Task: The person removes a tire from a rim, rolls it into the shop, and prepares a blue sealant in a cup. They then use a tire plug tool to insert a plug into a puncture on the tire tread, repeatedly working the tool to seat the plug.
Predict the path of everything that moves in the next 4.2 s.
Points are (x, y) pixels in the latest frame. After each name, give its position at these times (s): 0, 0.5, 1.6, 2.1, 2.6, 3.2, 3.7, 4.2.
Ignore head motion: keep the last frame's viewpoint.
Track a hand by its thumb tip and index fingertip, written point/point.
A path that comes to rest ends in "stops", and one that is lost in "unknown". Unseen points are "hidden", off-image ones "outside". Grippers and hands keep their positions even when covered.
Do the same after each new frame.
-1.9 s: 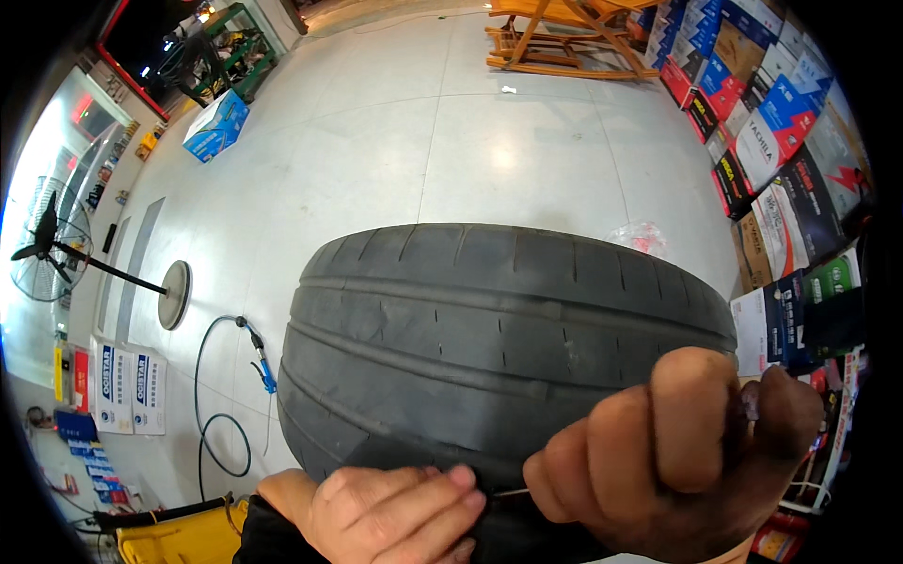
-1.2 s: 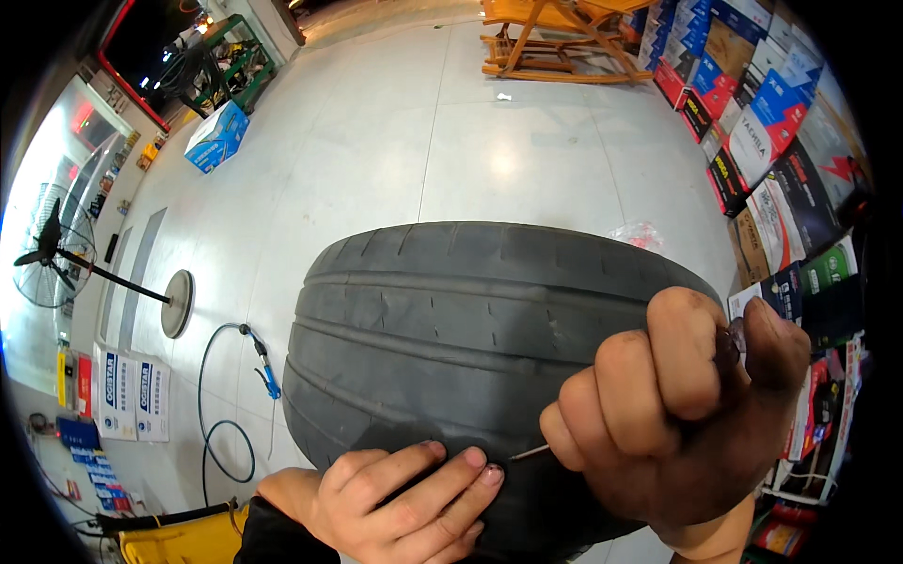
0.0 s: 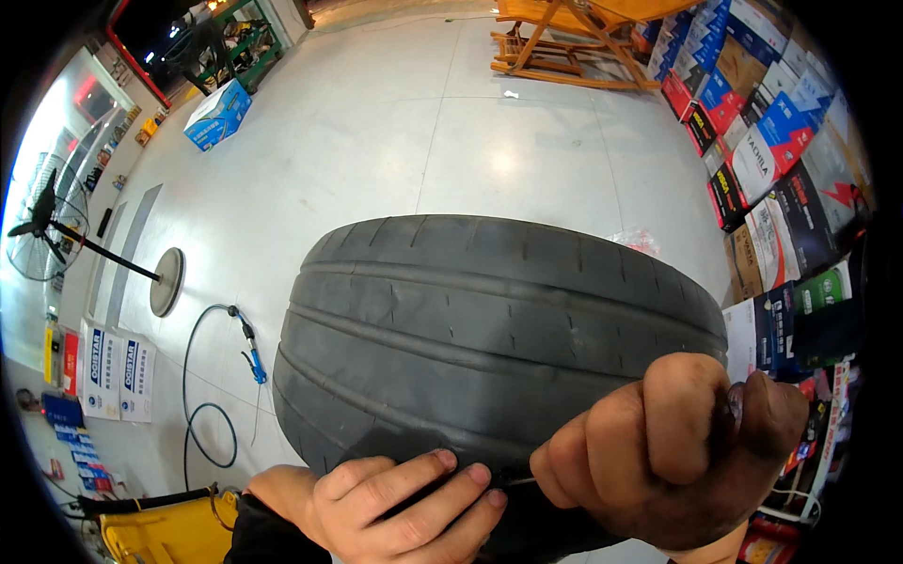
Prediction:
screwdriver-like tire plug tool: (528, 481) (541, 470) (738, 280) (662, 465) (568, 514) (572, 529) (558, 516) (545, 509)
left hand: (483, 527)/(507, 502) (460, 521)/(477, 497) (363, 415)/(378, 409) (566, 322)/(441, 338) (498, 391)/(425, 377) (395, 547)/(371, 525) (440, 531)/(447, 528) (460, 504)/(463, 491)
right hand: (783, 335)/(689, 474) (749, 305)/(697, 427) (775, 265)/(755, 265) (652, 493)/(649, 487) (576, 517)/(596, 528) (570, 525)/(598, 530) (560, 522)/(603, 528) (558, 519)/(609, 533)

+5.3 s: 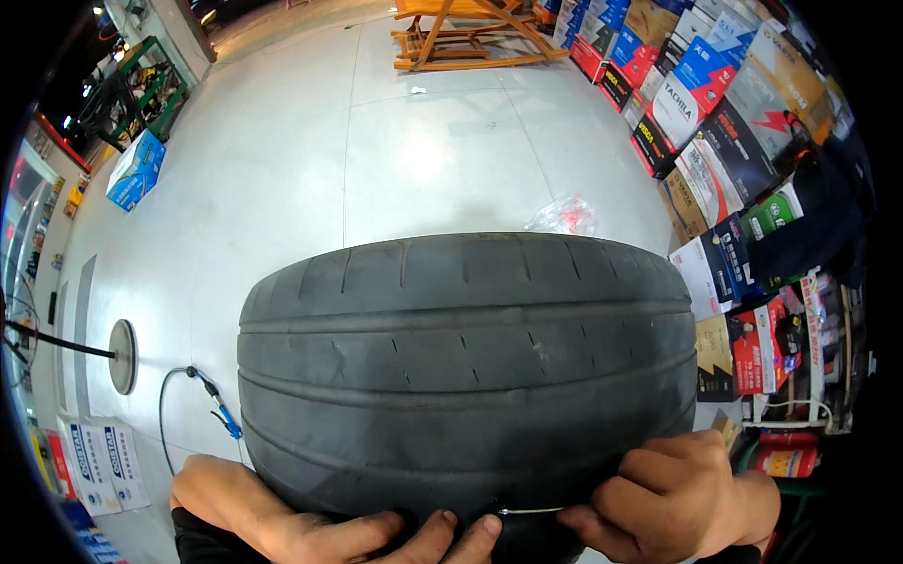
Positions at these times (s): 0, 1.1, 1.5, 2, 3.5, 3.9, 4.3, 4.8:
screwdriver-like tire plug tool: (550, 510) (564, 516) (570, 517) (579, 522) (586, 525) (604, 505) (705, 476) outside
left hand: outside/(472, 551) outside/(463, 555) outside/(460, 554) outside/(451, 556) outside/(459, 553) outside/(448, 556) (468, 557)/(470, 557) outside/(514, 554)
right hand: (579, 507)/(620, 509) (589, 515)/(627, 516) (593, 517)/(630, 515) (596, 522)/(638, 528) (605, 516)/(628, 508) (628, 498)/(624, 483) (683, 527)/(679, 516) outside

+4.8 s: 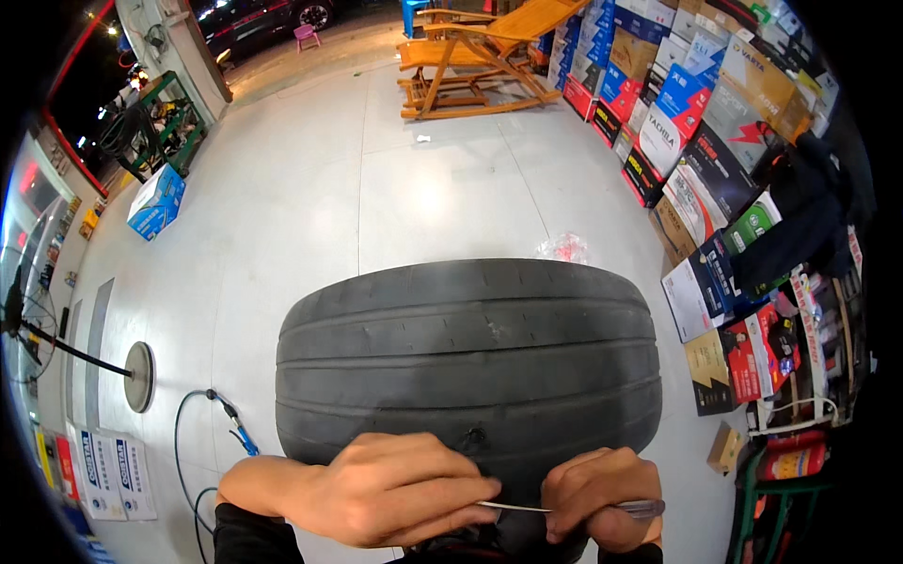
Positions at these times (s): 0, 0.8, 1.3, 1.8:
screwdriver-like tire plug tool: (567, 510) (533, 476) (533, 473) (540, 474)
left hand: (479, 518)/(488, 481) (458, 496)/(450, 481) (438, 515)/(434, 495) (427, 512)/(454, 485)
right hand: (573, 543)/(574, 530) (532, 499)/(561, 501) (531, 499)/(561, 494) (544, 501)/(564, 496)

